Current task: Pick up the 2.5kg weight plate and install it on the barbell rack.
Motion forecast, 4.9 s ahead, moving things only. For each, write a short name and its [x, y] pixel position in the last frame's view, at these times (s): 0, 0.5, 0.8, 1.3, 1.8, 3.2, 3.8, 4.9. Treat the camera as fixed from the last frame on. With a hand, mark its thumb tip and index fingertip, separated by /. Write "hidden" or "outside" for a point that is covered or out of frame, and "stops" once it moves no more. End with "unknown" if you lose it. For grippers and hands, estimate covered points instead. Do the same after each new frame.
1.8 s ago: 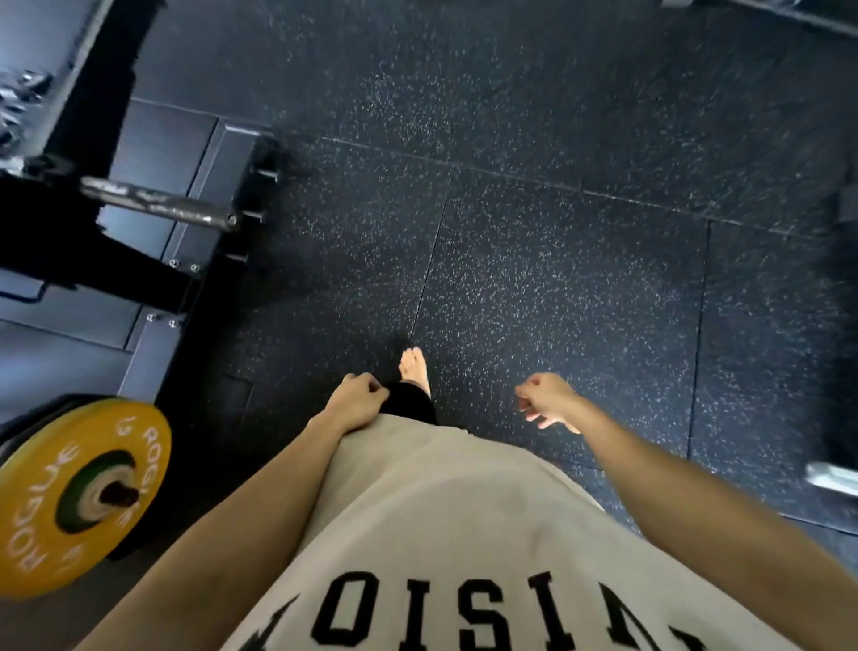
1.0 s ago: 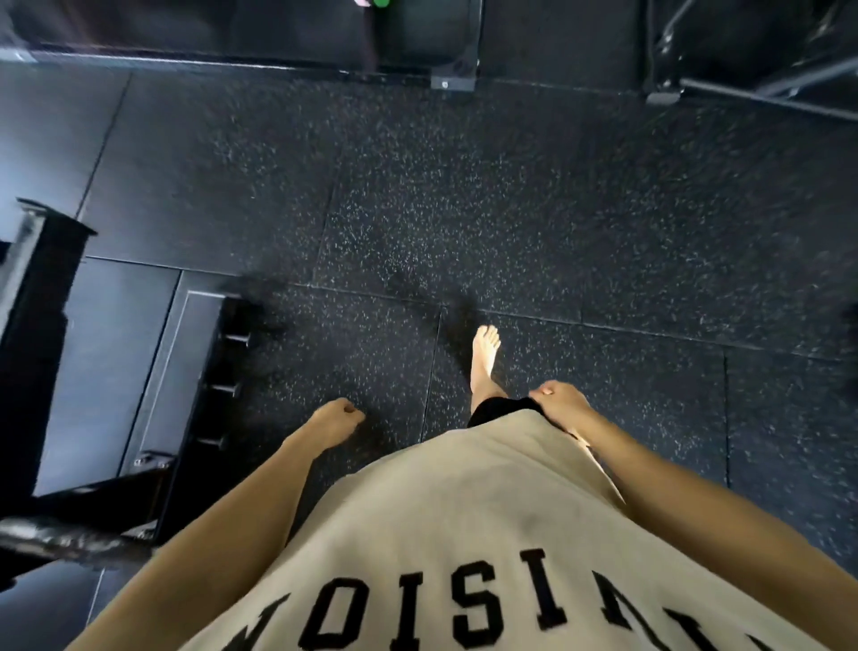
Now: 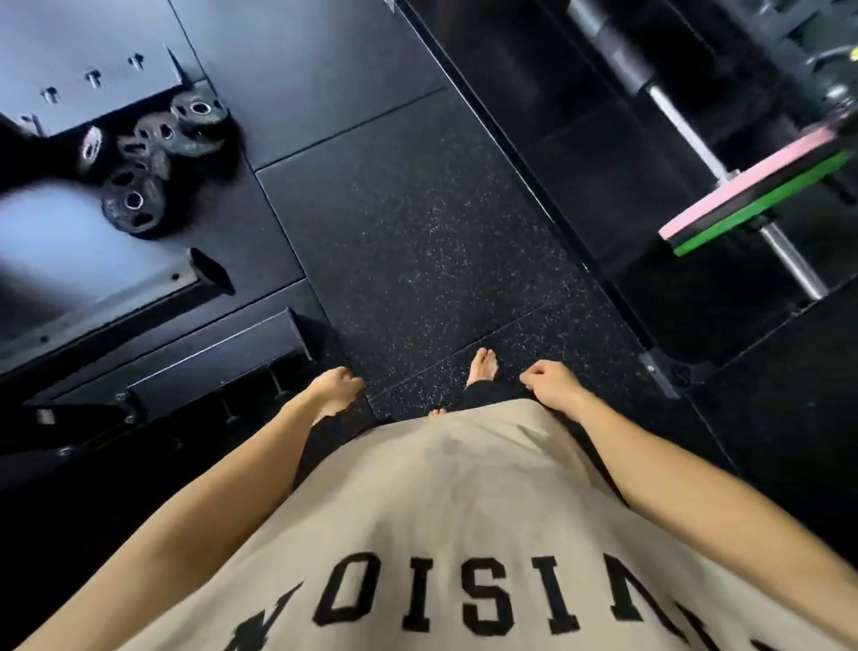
black 2.5kg weight plate: [200, 109] [200, 109] [200, 109] [200, 109] [200, 109] [200, 111] [124, 30] outside
left hand: [360, 381]/[355, 386] [336, 237]/[333, 252] [318, 178]/[320, 197] [201, 56]/[206, 73] outside/[142, 11] [178, 115]/[171, 117] [110, 49]/[103, 46] outside
right hand: [520, 378]/[520, 385] [461, 172]/[465, 177] [407, 92]/[411, 97] outside outside [223, 111]/[232, 115] [147, 22]/[150, 24] outside

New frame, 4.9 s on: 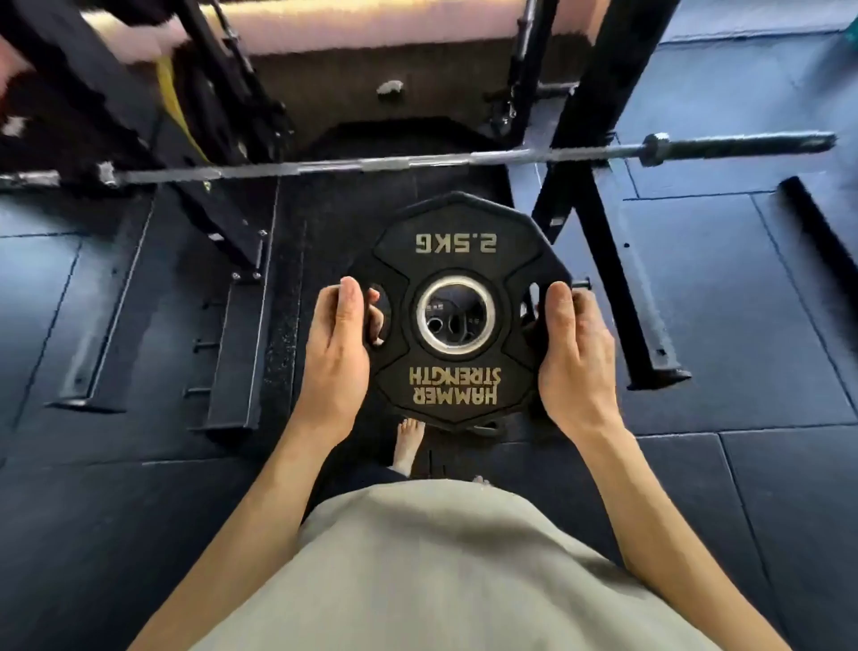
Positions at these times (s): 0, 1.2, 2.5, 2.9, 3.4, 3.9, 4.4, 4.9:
black 2.5kg weight plate: [454, 314] outside outside outside outside outside outside outside
left hand: [338, 289]/[373, 306] outside outside outside outside outside outside outside
right hand: [551, 287]/[537, 322] outside outside outside outside outside outside outside

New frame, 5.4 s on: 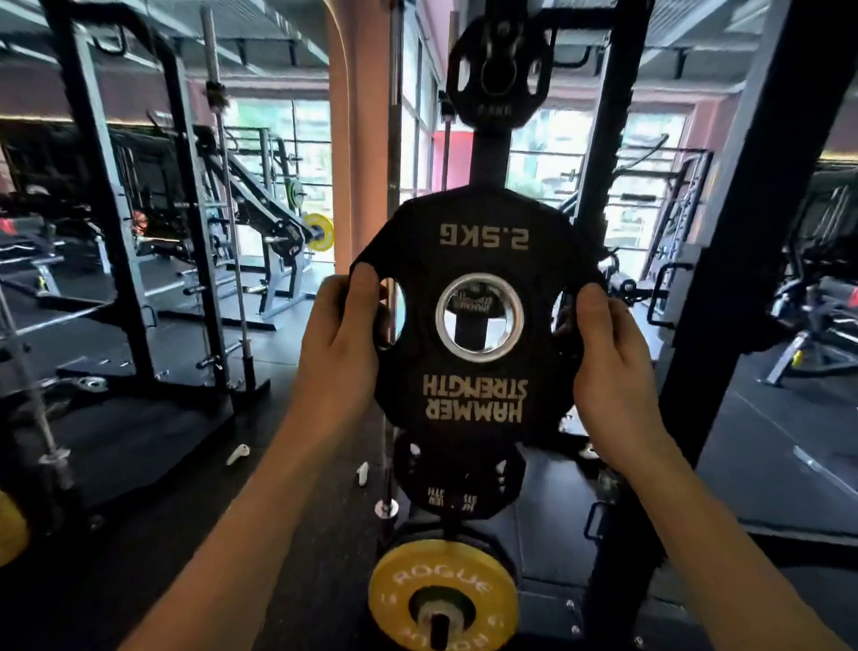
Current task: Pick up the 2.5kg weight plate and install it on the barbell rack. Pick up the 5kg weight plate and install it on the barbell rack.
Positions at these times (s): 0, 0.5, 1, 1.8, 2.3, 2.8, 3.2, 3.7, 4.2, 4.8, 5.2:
black 2.5kg weight plate: [479, 317] [498, 90] [498, 20] [501, 51] [499, 61] [500, 58] [500, 58] hidden hidden hidden hidden
left hand: [366, 254]/[386, 295] [418, 56]/[430, 95] outside/[449, 12] [453, 19]/[460, 29] [456, 35]/[463, 50] [461, 96]/[455, 109] [459, 205]/[448, 215] [434, 391]/[425, 400] [376, 610]/[365, 621] outside outside
right hand: [592, 280]/[559, 306] [592, 73]/[565, 110] outside/[558, 18] [552, 17]/[544, 46] [549, 37]/[534, 68] [541, 92]/[538, 126] [536, 194]/[542, 222] [526, 384]/[530, 408] [494, 620]/[494, 650] outside unknown

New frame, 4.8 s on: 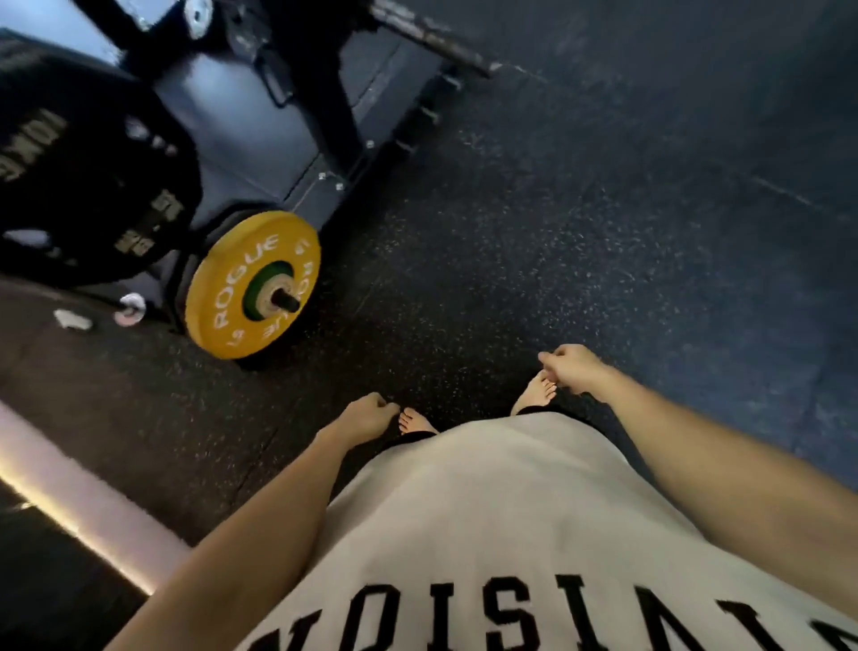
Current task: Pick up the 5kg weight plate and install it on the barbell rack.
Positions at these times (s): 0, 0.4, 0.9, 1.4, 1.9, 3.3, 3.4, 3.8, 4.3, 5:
left hand: [403, 399]/[390, 401] [536, 330]/[524, 329] [654, 230]/[634, 237] [727, 61]/[708, 73] outside outside outside outside outside outside
right hand: [546, 355]/[552, 373] [696, 380]/[702, 397] [807, 302]/[798, 319] outside outside outside outside outside outside outside

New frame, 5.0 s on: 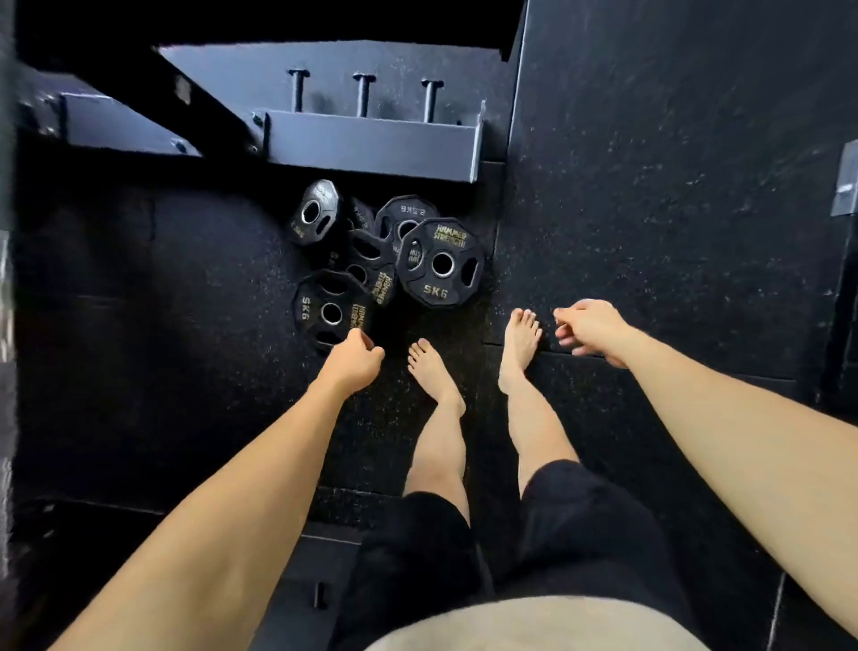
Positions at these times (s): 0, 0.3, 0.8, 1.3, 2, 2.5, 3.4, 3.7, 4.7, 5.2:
black 5kg weight plate: [441, 263] [441, 263] [443, 262] [444, 271] [428, 269] [112, 606] hidden hidden hidden outside
left hand: [378, 340]/[368, 342] [396, 278]/[388, 280] [410, 252]/[401, 240] [409, 267]/[403, 257] [336, 275]/[336, 267] outside unknown
right hand: [551, 308]/[550, 319] [504, 284]/[504, 294] [467, 276]/[480, 281] [470, 287]/[483, 284] [498, 272]/[500, 255] unknown

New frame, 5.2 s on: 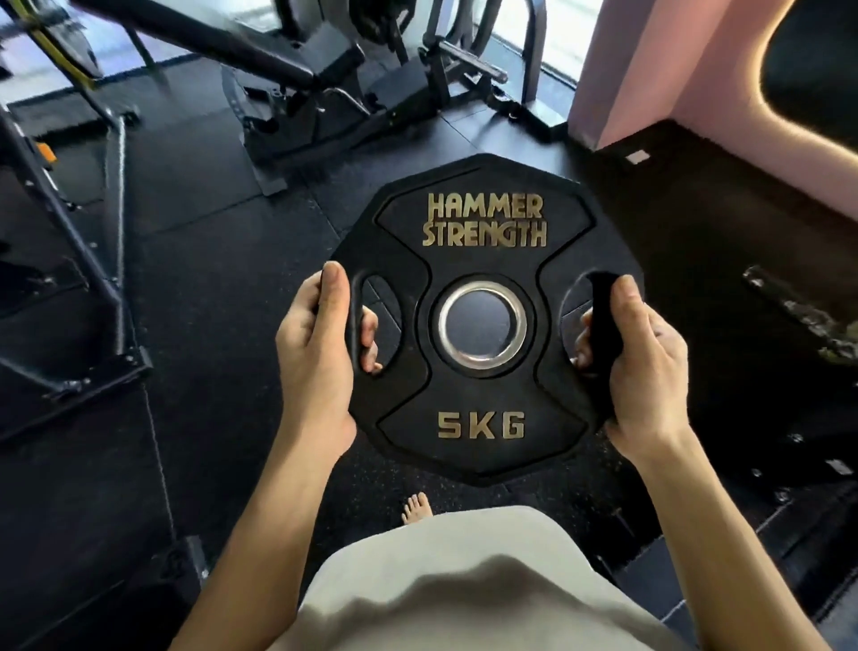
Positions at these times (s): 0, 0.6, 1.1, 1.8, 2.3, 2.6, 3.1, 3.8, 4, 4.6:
black 5kg weight plate: [480, 323] [523, 73] outside outside outside outside outside outside outside outside
left hand: [337, 251]/[360, 295] [454, 6]/[461, 36] outside outside outside outside outside outside outside outside
right hand: [624, 270]/[584, 311] [617, 51]/[588, 86] outside outside outside outside outside outside outside outside

